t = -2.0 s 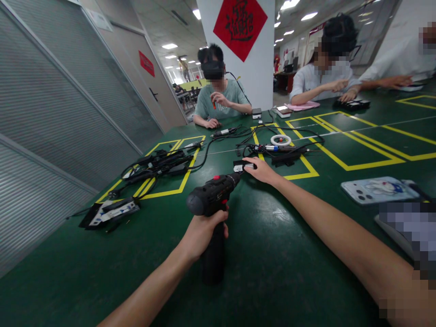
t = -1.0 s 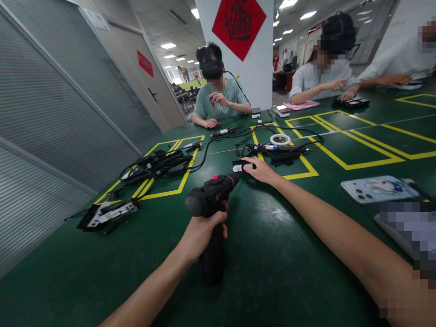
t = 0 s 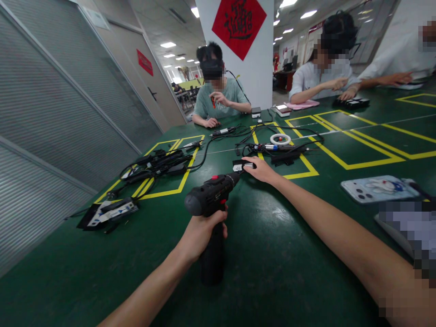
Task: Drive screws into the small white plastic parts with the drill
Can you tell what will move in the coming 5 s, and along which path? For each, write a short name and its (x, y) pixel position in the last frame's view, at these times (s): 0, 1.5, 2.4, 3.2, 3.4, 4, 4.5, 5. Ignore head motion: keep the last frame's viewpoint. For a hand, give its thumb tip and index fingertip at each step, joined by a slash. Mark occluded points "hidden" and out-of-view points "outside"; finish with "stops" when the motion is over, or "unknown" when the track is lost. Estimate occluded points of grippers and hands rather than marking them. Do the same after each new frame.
black cordless drill: (212, 214) (218, 216) (217, 215) (217, 214) (217, 214) (214, 214) (213, 224) (240, 249)
left hand: (229, 212)/(229, 210) (233, 216)/(233, 213) (236, 216)/(235, 211) (235, 215)/(233, 209) (236, 215)/(234, 210) (231, 212)/(231, 210) (231, 221)/(229, 223) (233, 249)/(245, 232)

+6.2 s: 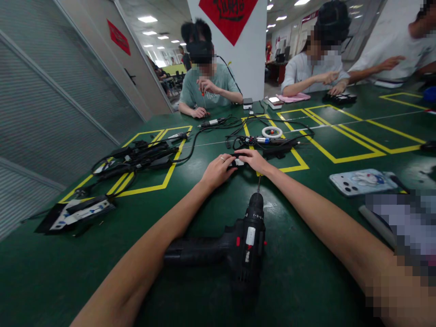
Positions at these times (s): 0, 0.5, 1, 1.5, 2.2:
small white and black plastic part: (238, 161) (236, 162) (236, 162) (227, 163) (230, 161)
left hand: (236, 169)/(238, 159) (233, 170)/(236, 160) (233, 169)/(235, 159) (229, 164)/(228, 153) (232, 163)/(230, 159)
right hand: (239, 158)/(233, 153) (236, 160)/(232, 154) (237, 157)/(233, 152) (227, 161)/(218, 153) (242, 163)/(236, 153)

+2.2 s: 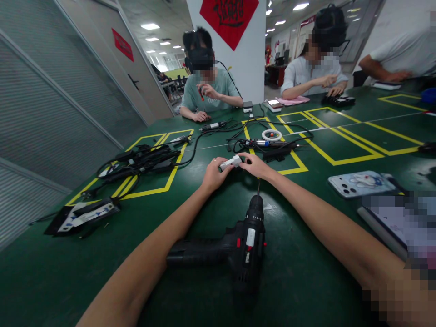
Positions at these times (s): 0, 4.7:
small white and black plastic part: (231, 163) (11, 297)

